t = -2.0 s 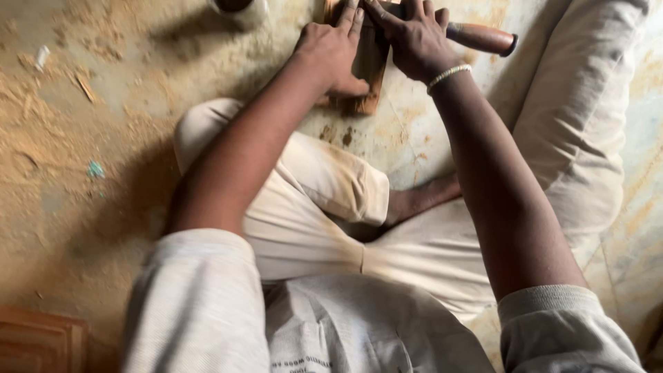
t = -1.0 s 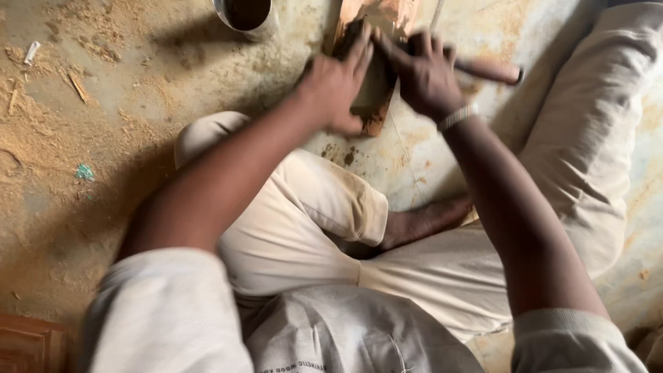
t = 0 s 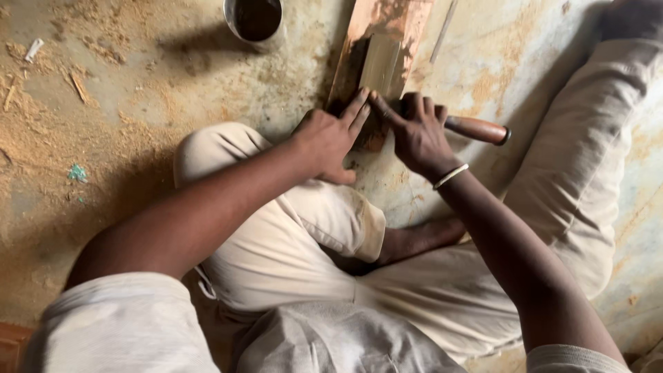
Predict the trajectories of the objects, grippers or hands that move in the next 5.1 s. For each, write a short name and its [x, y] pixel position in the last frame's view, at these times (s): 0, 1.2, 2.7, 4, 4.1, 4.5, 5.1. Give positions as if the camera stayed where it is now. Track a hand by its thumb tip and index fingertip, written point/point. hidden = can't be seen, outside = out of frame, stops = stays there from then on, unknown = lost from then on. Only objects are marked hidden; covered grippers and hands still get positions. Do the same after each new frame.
chisel with wooden handle: [452, 123] [456, 109] [455, 114] [457, 115] [461, 86] [452, 113] [452, 101]
left hand: [349, 178]/[360, 106] [366, 158]/[365, 88] [361, 171]/[363, 99] [356, 163]/[367, 91] [367, 139]/[372, 62] [357, 166]/[364, 93] [364, 163]/[365, 89]
right hand: [399, 118]/[374, 90] [401, 103]/[375, 70] [402, 111]/[377, 86] [404, 110]/[380, 85] [405, 81]/[384, 60] [402, 109]/[377, 83] [405, 101]/[375, 75]

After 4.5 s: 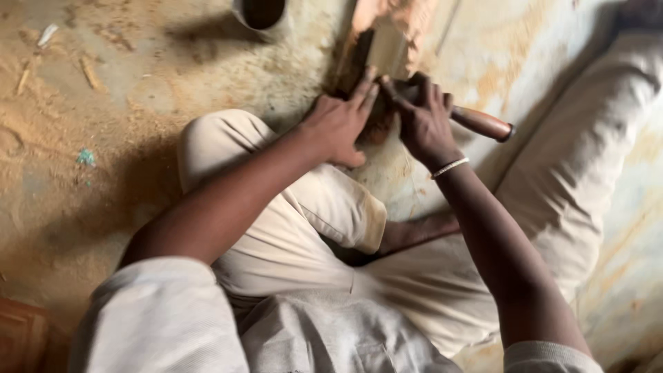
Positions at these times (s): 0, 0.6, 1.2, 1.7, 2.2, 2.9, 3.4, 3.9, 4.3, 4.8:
chisel with wooden handle: [458, 114] [460, 102] [469, 103] [464, 111] [463, 119] [488, 71] [487, 78] [470, 98] [457, 127] [460, 132]
left hand: [355, 158]/[370, 83] [363, 156]/[372, 79] [370, 153]/[380, 73] [366, 161]/[373, 84] [366, 166]/[374, 91] [380, 132]/[391, 43] [382, 134]/[392, 53] [370, 143]/[381, 69] [359, 171]/[370, 100] [353, 181]/[370, 108]
right hand: [408, 104]/[386, 74] [412, 96]/[384, 65] [410, 90]/[389, 59] [407, 99]/[384, 70] [407, 102]/[388, 78] [426, 75]/[401, 37] [428, 75]/[400, 40] [418, 92]/[391, 56] [410, 117]/[381, 86] [408, 124]/[384, 94]

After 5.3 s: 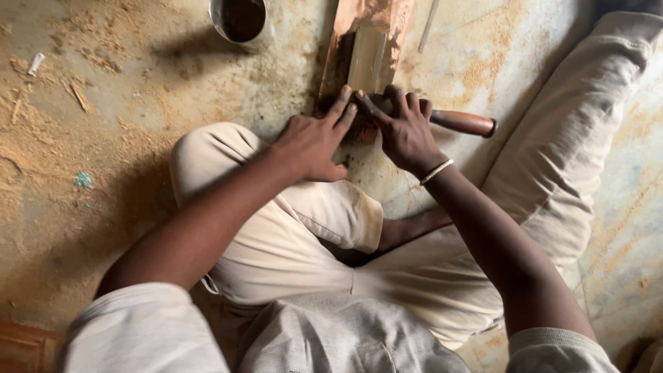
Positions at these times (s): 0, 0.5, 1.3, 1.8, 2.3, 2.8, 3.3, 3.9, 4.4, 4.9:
chisel with wooden handle: [438, 117] [443, 108] [459, 67] [452, 100] [441, 115] [436, 117] [433, 114] [433, 118] [429, 128] [441, 131]
left hand: [341, 174]/[351, 101] [342, 171]/[353, 100] [356, 129]/[362, 53] [350, 160]/[359, 87] [338, 166]/[351, 99] [338, 177]/[347, 105] [338, 167]/[346, 97] [344, 175]/[349, 104] [334, 188]/[342, 117] [346, 188]/[349, 116]
right hand: [385, 111]/[362, 89] [391, 115]/[368, 87] [394, 74]/[379, 47] [401, 107]/[367, 73] [392, 120]/[361, 87] [386, 124]/[360, 96] [381, 117]/[358, 85] [385, 123]/[357, 93] [380, 130]/[353, 103] [388, 131]/[361, 103]

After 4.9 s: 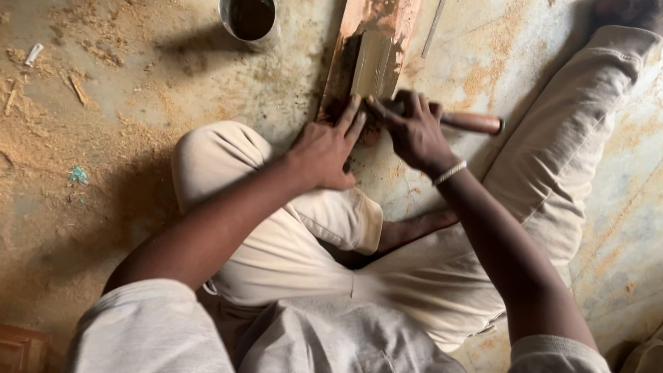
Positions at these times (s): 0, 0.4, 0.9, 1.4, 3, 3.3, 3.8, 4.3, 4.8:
chisel with wooden handle: [448, 119] [459, 90] [462, 73] [461, 65] [508, 107] [477, 147] [474, 152] [479, 136] [471, 137]
left hand: [353, 174]/[358, 103] [360, 140]/[370, 72] [365, 121]/[376, 51] [369, 118]/[376, 41] [373, 141]/[398, 74] [364, 195]/[384, 132] [369, 202]/[380, 141] [376, 178]/[389, 115] [368, 184]/[381, 116]
right hand: [396, 119]/[369, 90] [402, 79]/[380, 56] [403, 68]/[384, 42] [409, 65]/[385, 35] [435, 89]/[422, 82] [420, 137]/[395, 117] [414, 163]/[391, 132] [421, 140]/[400, 107] [413, 130]/[388, 109]

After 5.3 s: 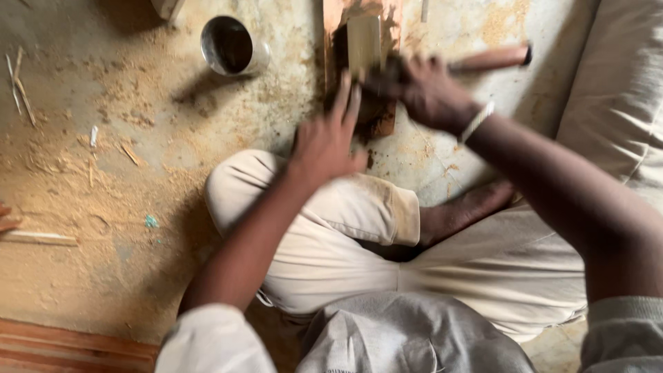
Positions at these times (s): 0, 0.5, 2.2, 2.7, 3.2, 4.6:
chisel with wooden handle: [458, 65] [450, 66] [437, 19] [434, 92] [445, 75] [472, 5]
left hand: [352, 155]/[352, 87] [353, 148]/[343, 78] [336, 102]/[327, 24] [336, 155]/[326, 80] [327, 156]/[322, 78] [370, 109]/[362, 18]
right hand: [403, 90]/[351, 89] [389, 83]/[361, 75] [376, 57]/[349, 35] [394, 87]/[356, 83] [397, 81]/[361, 74] [411, 28]/[373, 7]

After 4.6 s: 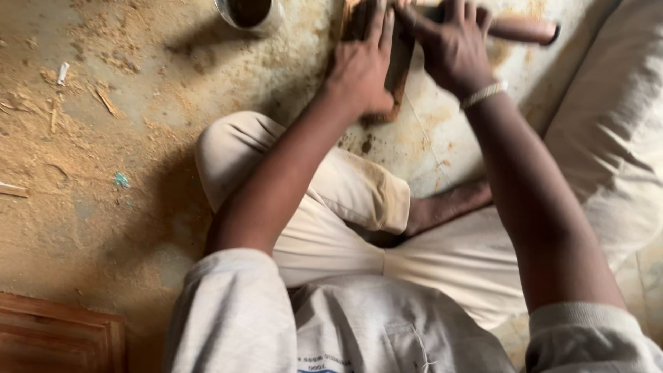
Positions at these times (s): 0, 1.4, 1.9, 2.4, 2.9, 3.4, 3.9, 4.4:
chisel with wooden handle: [491, 26] [464, 100] [476, 95] [487, 90] [484, 87] [467, 107] [479, 111] [484, 83]
left hand: [374, 108]/[382, 14] [366, 172]/[362, 95] [372, 150]/[375, 69] [379, 155]/[383, 72] [376, 138]/[379, 60] [365, 171]/[365, 87] [378, 165]/[382, 89] [362, 143]/[380, 66]
right hand: [428, 35]/[396, 6] [398, 103]/[381, 81] [413, 90]/[392, 67] [418, 88]/[398, 65] [410, 79]/[393, 56] [402, 97]/[381, 76] [412, 102]/[394, 80] [418, 83]/[399, 57]

